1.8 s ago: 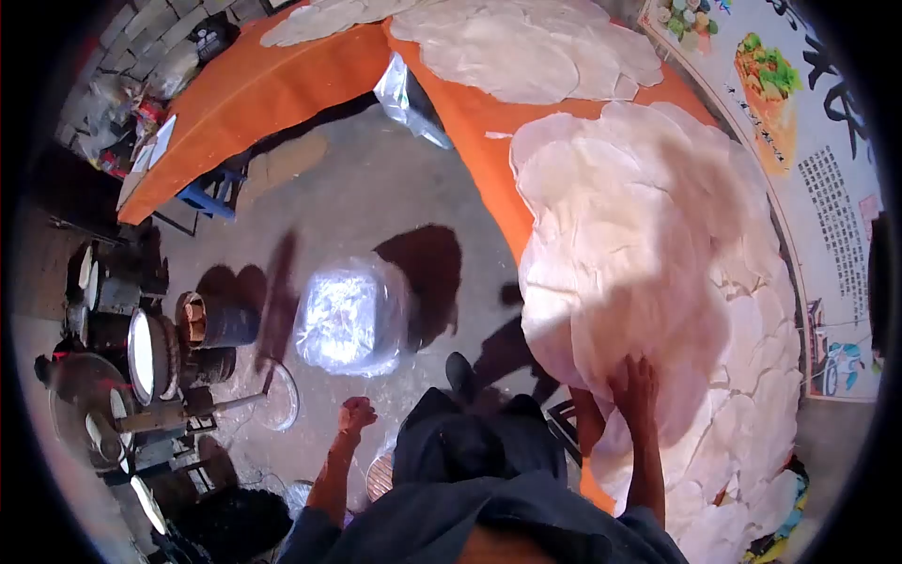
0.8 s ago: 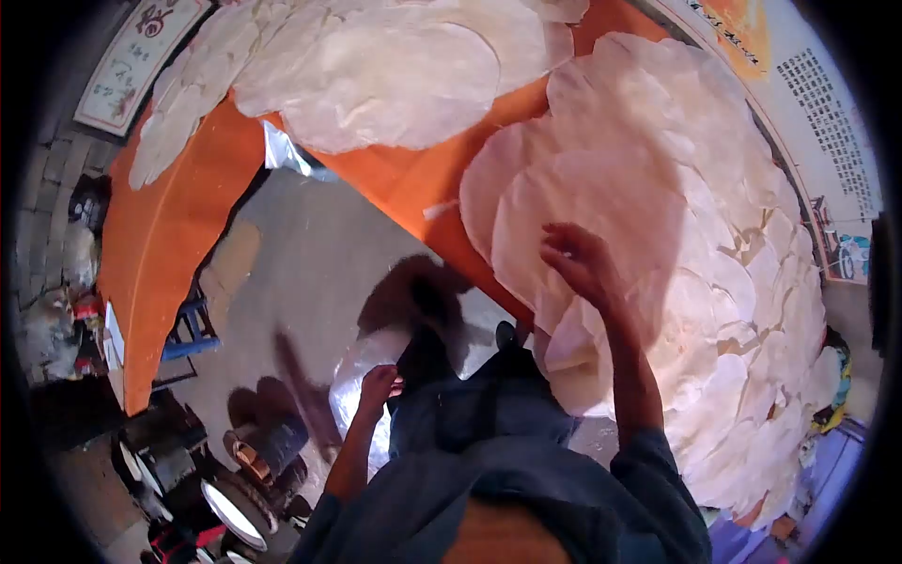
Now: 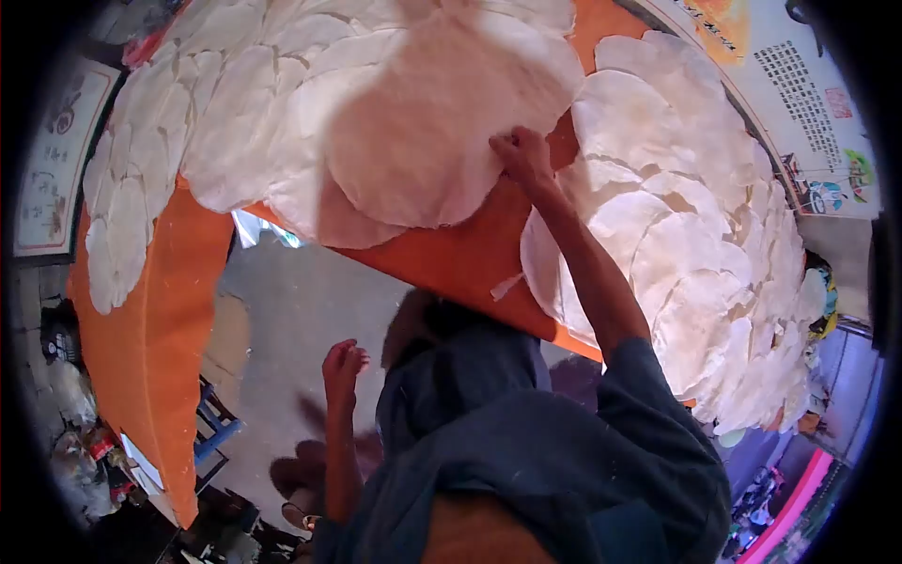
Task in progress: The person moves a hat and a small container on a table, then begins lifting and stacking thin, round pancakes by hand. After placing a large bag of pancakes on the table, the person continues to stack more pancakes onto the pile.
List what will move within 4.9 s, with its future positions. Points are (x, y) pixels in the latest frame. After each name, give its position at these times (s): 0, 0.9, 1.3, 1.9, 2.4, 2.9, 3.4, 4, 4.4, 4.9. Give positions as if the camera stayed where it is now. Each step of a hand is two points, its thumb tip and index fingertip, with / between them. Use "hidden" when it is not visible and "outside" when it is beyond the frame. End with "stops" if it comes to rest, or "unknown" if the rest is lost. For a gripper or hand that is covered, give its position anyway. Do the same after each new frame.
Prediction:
thin round pancake: (451, 120) (344, 1) (383, 7) (443, 35) outside (317, 129) (283, 80) outside (423, 10) (407, 19)
thin round pancake: hidden (346, 156) (346, 156) (351, 153) (333, 163) (324, 124) (317, 83) hidden hidden hidden
thin round pancake: hidden hidden hidden hidden hidden (364, 45) (364, 45) (448, 66) (404, 86) hidden
left hand: (352, 349)/(355, 342) (282, 153)/(279, 136) (286, 137)/(286, 120) (299, 119)/(291, 117) (277, 130)/(287, 132) (272, 130)/(290, 132) (288, 169)/(296, 154) (376, 69)/(378, 69) (388, 77)/(386, 78) (385, 57)/(389, 67)
right hand: (493, 139)/(503, 149) outside (540, 31)/(537, 44) (562, 95)/(559, 102) outside (392, 229)/(397, 232) (305, 125)/(329, 125) outside (443, 89)/(443, 86) (408, 91)/(411, 89)

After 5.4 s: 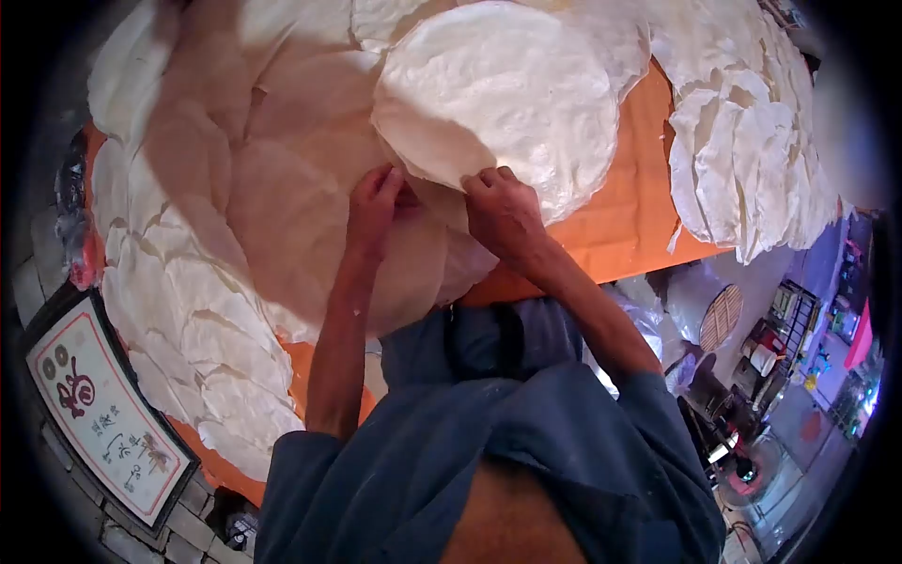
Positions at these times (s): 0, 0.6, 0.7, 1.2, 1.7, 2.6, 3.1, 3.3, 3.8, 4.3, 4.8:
thin round pancake: (496, 106) (513, 73) (591, 86) (726, 273) (733, 215) (502, 123) (492, 131) (452, 113) (489, 139) (488, 147) (563, 147)
thin round pancake: hidden hidden hidden (558, 32) (559, 44) (408, 165) hidden hidden hidden hidden hidden
left hand: (394, 168)/(404, 170) (449, 124)/(470, 130) (458, 105)/(465, 109) (486, 34)/(481, 42) (488, 53)/(496, 62) (468, 242)/(473, 245) (500, 267)/(489, 229) (472, 251)/(461, 216) (391, 187)/(394, 178) (410, 191)/(394, 176) (459, 199)/(453, 177)
right hand: (477, 197)/(470, 188) (547, 183)/(543, 171) (650, 176)/(638, 160) (798, 283)/(788, 262) (817, 290)/(810, 273) (488, 208)/(481, 196) (441, 232)/(452, 216) (439, 209)/(452, 201) (597, 151)/(589, 147) (596, 184)/(586, 167) (671, 198)/(670, 191)

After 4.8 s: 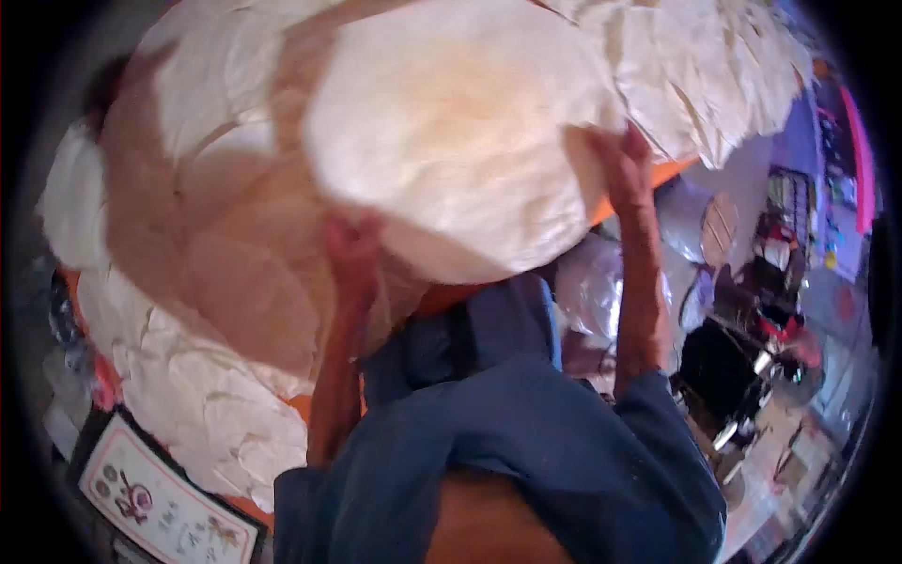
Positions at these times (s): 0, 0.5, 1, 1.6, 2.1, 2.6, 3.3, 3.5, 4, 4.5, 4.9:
thin round pancake: (465, 127) (509, 140) (507, 141) (500, 149) stops
thin round pancake: hidden (322, 59) (303, 30) (281, 215) (254, 236) (247, 230) (357, 87) (411, 24) (250, 271) (276, 291) (260, 287)
thin round pancake: hidden hidden hidden hidden hidden hidden (288, 242) (290, 240) (284, 313) (302, 371) hidden
left hand: (371, 224)/(358, 205) (246, 105)/(228, 107) (197, 2)/outside (291, 315)/(282, 299) (277, 305)/(300, 290) (294, 288)/(297, 276) (282, 326)/(282, 312) (283, 330)/(282, 316) (273, 358)/(283, 336) (274, 373)/(287, 343) (312, 357)/(305, 344)
right hand: (589, 134)/(588, 127) (603, 160)/(599, 154) (603, 160)/(600, 152) (585, 138)/(625, 116) (305, 308)/(286, 275) (284, 292)/(282, 269) outside outside (294, 303)/(277, 298) (321, 365)/(312, 359) (269, 377)/(262, 352)

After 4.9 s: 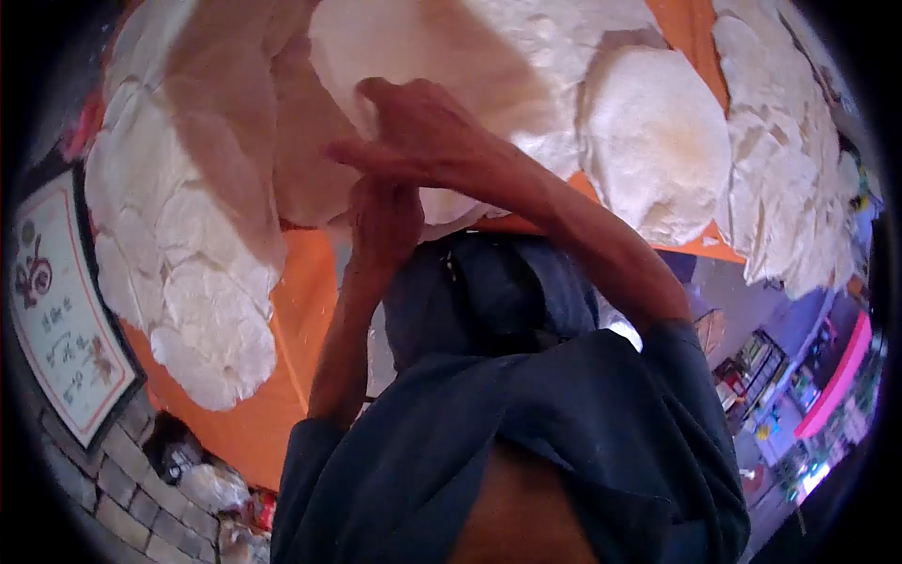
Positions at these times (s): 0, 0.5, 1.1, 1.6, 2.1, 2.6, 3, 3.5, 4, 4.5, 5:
thin round pancake: (430, 63) (451, 88) (672, 141) (667, 148) (658, 151) stops
thin round pancake: hidden hidden hidden (500, 73) (422, 115) (418, 117) (458, 107) (457, 111) (464, 111) (469, 110) (748, 197)
left hand: (410, 176)/(404, 160) (317, 134)/(324, 110) (534, 93)/(527, 79) (598, 129)/(591, 111) (412, 165)/(411, 130) (291, 132)/(292, 133) (517, 188)/(521, 165) (330, 131)/(317, 111) (346, 130)/(337, 110) (350, 129)/(347, 112) (376, 113)/(374, 108)
right hand: (367, 150)/(374, 122) (634, 49)/(609, 35) (751, 195)/(745, 176) (698, 213)/(701, 210) (578, 175)/(576, 164) (478, 147)/(505, 107) (571, 148)/(562, 144) (573, 146)/(570, 156) (567, 146)/(568, 154) (573, 144)/(568, 155) (781, 189)/(776, 177)

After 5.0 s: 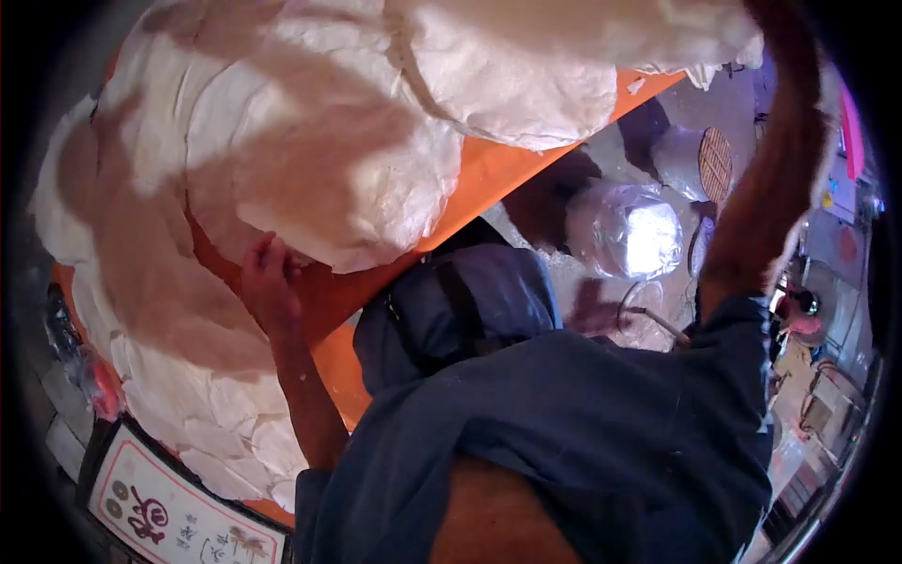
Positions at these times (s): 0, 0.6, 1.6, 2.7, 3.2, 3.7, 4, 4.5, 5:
thin round pancake: (592, 28) (529, 65) (506, 64) stops
thin round pancake: (350, 172) (350, 172) (350, 172) (299, 191) (293, 162) (288, 161) (267, 178) (281, 172) (315, 197)
left hand: (277, 240)/(275, 236) (398, 128)/(386, 112) (310, 187)/(284, 169) (238, 263)/(232, 247) (244, 261)/(239, 255) (242, 259)/(238, 252) (216, 258)/(215, 242) (234, 260)/(247, 237) (239, 250)/(251, 231)
right hand: outside (508, 127)/(512, 119) (512, 138)/(520, 116) (340, 173)/(344, 160) (370, 142)/(379, 130) (351, 142)/(358, 143) (341, 131)/(350, 117) (279, 290)/(274, 257) (336, 112)/(334, 103)

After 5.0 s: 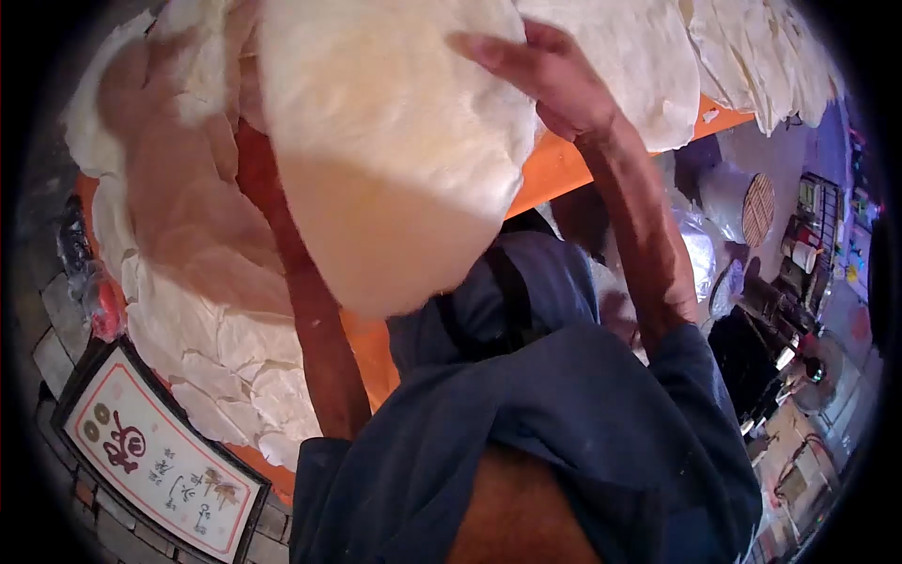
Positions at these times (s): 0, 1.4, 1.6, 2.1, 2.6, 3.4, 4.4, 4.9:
thin round pancake: (395, 141) (615, 61) (615, 61) (615, 61) hidden hidden hidden hidden
thin round pancake: hidden (429, 87) (421, 90) (436, 82) (603, 44) (621, 52) hidden hidden
thin round pancake: hidden hidden hidden hidden hidden outside (612, 62) (623, 62)
left hand: (293, 181)/(308, 166) (370, 130)/(343, 122) (341, 145)/(316, 141) (305, 90)/(307, 89) (492, 20)/outside (387, 8)/(379, 8) (537, 8)/outside (525, 33)/(509, 15)
right hand: (465, 52)/(455, 46) (686, 98)/(703, 92) (540, 171)/(533, 135) (431, 174)/(422, 142) (713, 83)/(701, 85) (681, 95)/(699, 92) (701, 113)/(692, 106) (687, 121)/(713, 119)

